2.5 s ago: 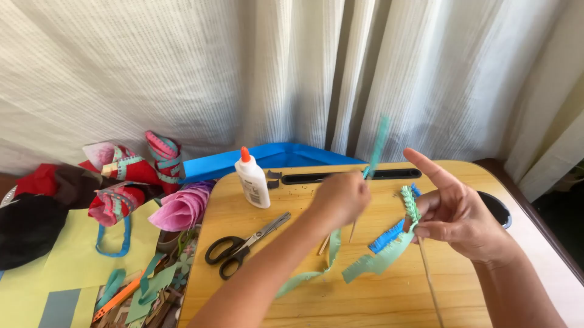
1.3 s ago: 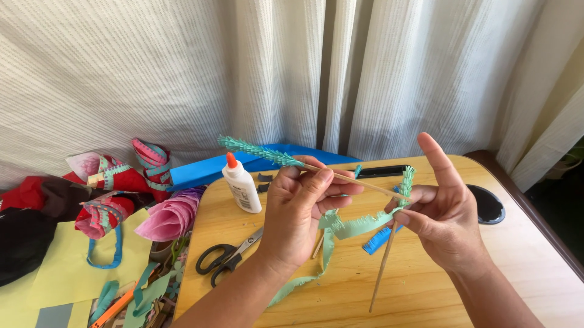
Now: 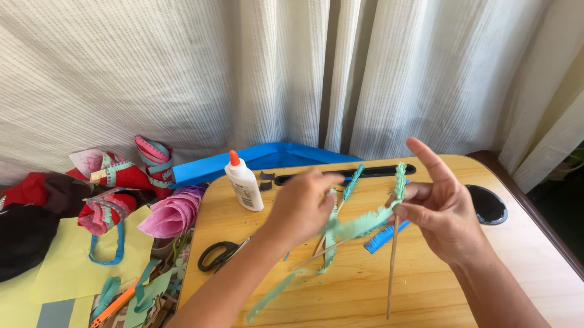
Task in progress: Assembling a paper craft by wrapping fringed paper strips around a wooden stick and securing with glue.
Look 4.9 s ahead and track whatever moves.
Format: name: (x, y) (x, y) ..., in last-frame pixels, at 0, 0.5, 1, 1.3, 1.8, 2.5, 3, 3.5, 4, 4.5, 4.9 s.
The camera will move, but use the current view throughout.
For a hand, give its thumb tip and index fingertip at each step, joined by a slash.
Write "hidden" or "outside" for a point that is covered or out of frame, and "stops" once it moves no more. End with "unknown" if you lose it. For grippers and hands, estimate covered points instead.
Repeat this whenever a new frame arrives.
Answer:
wooden stick with light green fringed paper strip: (395, 232) (399, 210) (392, 213) (378, 226) (382, 231) (386, 234) (388, 232) (393, 237) (397, 239) (388, 233) (384, 233)
right hand: (400, 210)/(410, 142) (410, 184)/(432, 142) (407, 188)/(430, 141) (391, 205)/(409, 147) (395, 213)/(407, 151) (397, 217)/(414, 152) (400, 217)/(421, 154) (401, 222)/(410, 156) (400, 222)/(419, 161) (395, 221)/(424, 171) (395, 219)/(418, 188)

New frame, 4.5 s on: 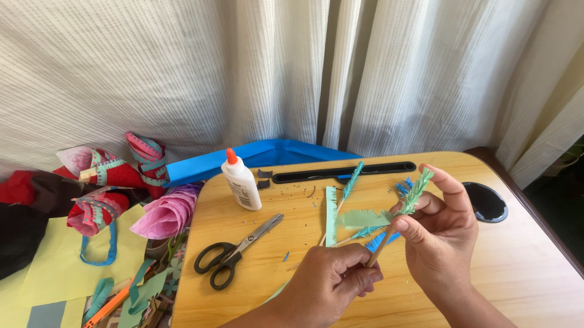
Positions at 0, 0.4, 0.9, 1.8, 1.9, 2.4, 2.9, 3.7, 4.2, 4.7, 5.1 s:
wooden stick with light green fringed paper strip: (390, 233) (385, 233) (386, 233) (399, 241) (399, 242) (400, 235) (400, 234) (393, 228) (391, 227) stops
left hand: (377, 272)/(374, 281) (379, 273)/(366, 280) (379, 274)/(378, 281) (381, 281)/(401, 273) (381, 280)/(401, 272) (379, 274)/(389, 271) (380, 274)/(386, 272) (382, 276)/(376, 273) (385, 278)/(377, 278) stops
right hand: (397, 222)/(426, 170) (396, 218)/(419, 187) (404, 215)/(404, 202) (413, 223)/(405, 182) (413, 223)/(408, 181) (409, 220)/(423, 178) (409, 221)/(436, 178) (407, 214)/(429, 179) (405, 212)/(416, 201) (405, 214)/(412, 206) (404, 214)/(416, 209)

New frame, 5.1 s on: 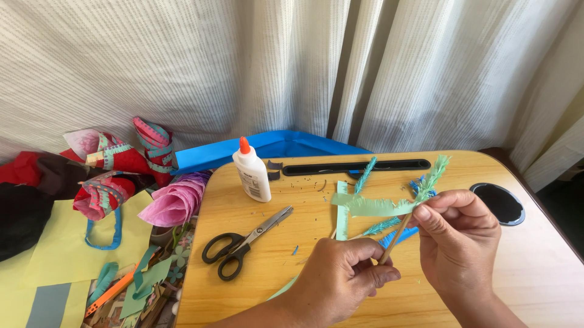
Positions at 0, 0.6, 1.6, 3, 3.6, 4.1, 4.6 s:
wooden stick with light green fringed paper strip: (403, 225) (400, 222) (413, 230) (418, 224) (425, 223) (427, 224) (422, 223)
left hand: (398, 273)/(389, 276) (397, 270)/(387, 274) (403, 276)/(405, 274) (400, 278)/(398, 264) (394, 273)/(392, 271) (396, 270)/(382, 271) (395, 270)/(384, 267)
right hand: (421, 213)/(434, 208) (418, 210)/(428, 202) (424, 211)/(429, 181) (433, 208)/(450, 171) (439, 208)/(472, 171) (440, 214)/(477, 168) (436, 216)/(468, 158)

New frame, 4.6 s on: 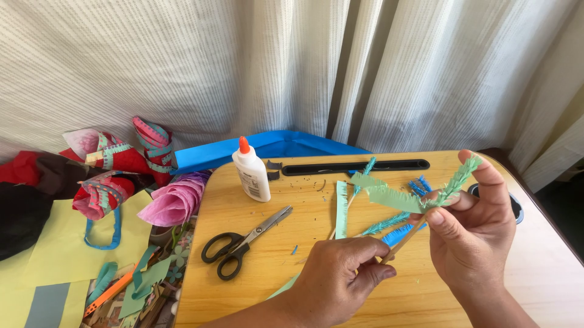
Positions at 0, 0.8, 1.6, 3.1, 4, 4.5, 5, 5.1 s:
wooden stick with light green fringed paper strip: (421, 223) (422, 228) (420, 231) (384, 242) (378, 245) (381, 243) (380, 239) (388, 236)
left hand: (394, 270)/(382, 266) (398, 271)/(379, 266) (401, 275)/(381, 269) (377, 245)/(372, 228) (367, 235)/(361, 225) (363, 239)/(360, 217) (348, 232)/(367, 239) (361, 239)/(364, 236)
right hand: (435, 216)/(467, 158) (427, 224)/(463, 158) (422, 228)/(440, 160) (383, 241)/(400, 172) (372, 239)/(384, 177) (371, 237)/(382, 176) (377, 228)/(388, 174) (388, 221)/(401, 167)

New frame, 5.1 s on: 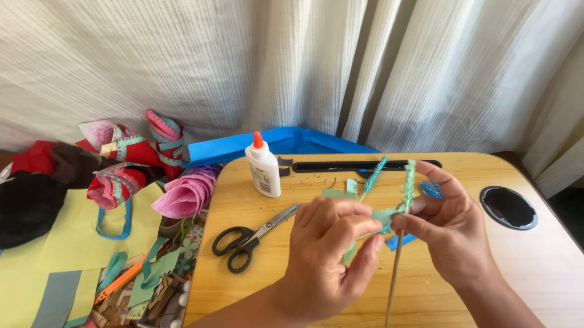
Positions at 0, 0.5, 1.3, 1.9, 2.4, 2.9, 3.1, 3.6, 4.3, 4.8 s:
wooden stick with light green fringed paper strip: (401, 235) (413, 246) (453, 229) (448, 229) (449, 228) (446, 228) (441, 225) (432, 226) (421, 237) (418, 231)
left hand: (374, 236)/(378, 233) (414, 300)/(409, 222) (417, 292)/(427, 279) (398, 265)/(405, 270) (402, 265)/(400, 269) (405, 270)/(399, 274) (405, 274)/(401, 276) (406, 266)/(413, 253) (395, 251)/(403, 251) (389, 251)/(388, 247)
right hand: (399, 220)/(414, 167) (410, 249)/(418, 169) (462, 221)/(483, 145) (461, 225)/(476, 145) (459, 227)/(491, 147) (453, 228)/(484, 148) (446, 222)/(486, 147) (431, 221)/(479, 155) (423, 243)/(425, 229) (412, 234)/(425, 191)

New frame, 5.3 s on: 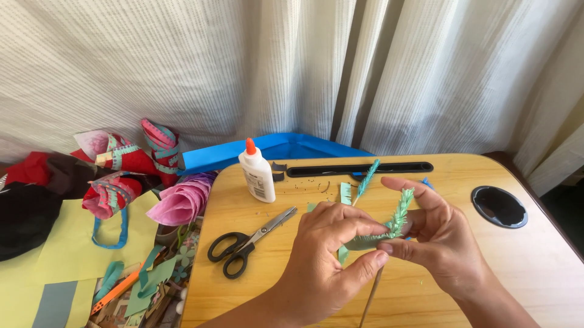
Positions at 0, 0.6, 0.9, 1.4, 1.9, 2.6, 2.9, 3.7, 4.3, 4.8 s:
wooden stick with light green fringed paper strip: (387, 251) (388, 253) (390, 251) (386, 250) (387, 251) (391, 253) (395, 253) (398, 245) (448, 233) (443, 232)
left hand: (386, 254)/(387, 233) (382, 255)/(392, 247) (387, 256)/(376, 224) (395, 261)/(385, 236) (398, 263)/(393, 239) (392, 258)/(391, 233) (392, 253)/(396, 237) (411, 298)/(400, 269) (392, 268)/(408, 280) (390, 268)/(404, 277)
right hand: (382, 245)/(385, 183) (385, 245)/(383, 182) (385, 245)/(384, 179) (380, 245)/(390, 175) (384, 244)/(391, 172) (388, 246)/(389, 171) (390, 248)/(386, 173) (397, 237)/(403, 161) (466, 232)/(482, 134) (458, 236)/(491, 134)

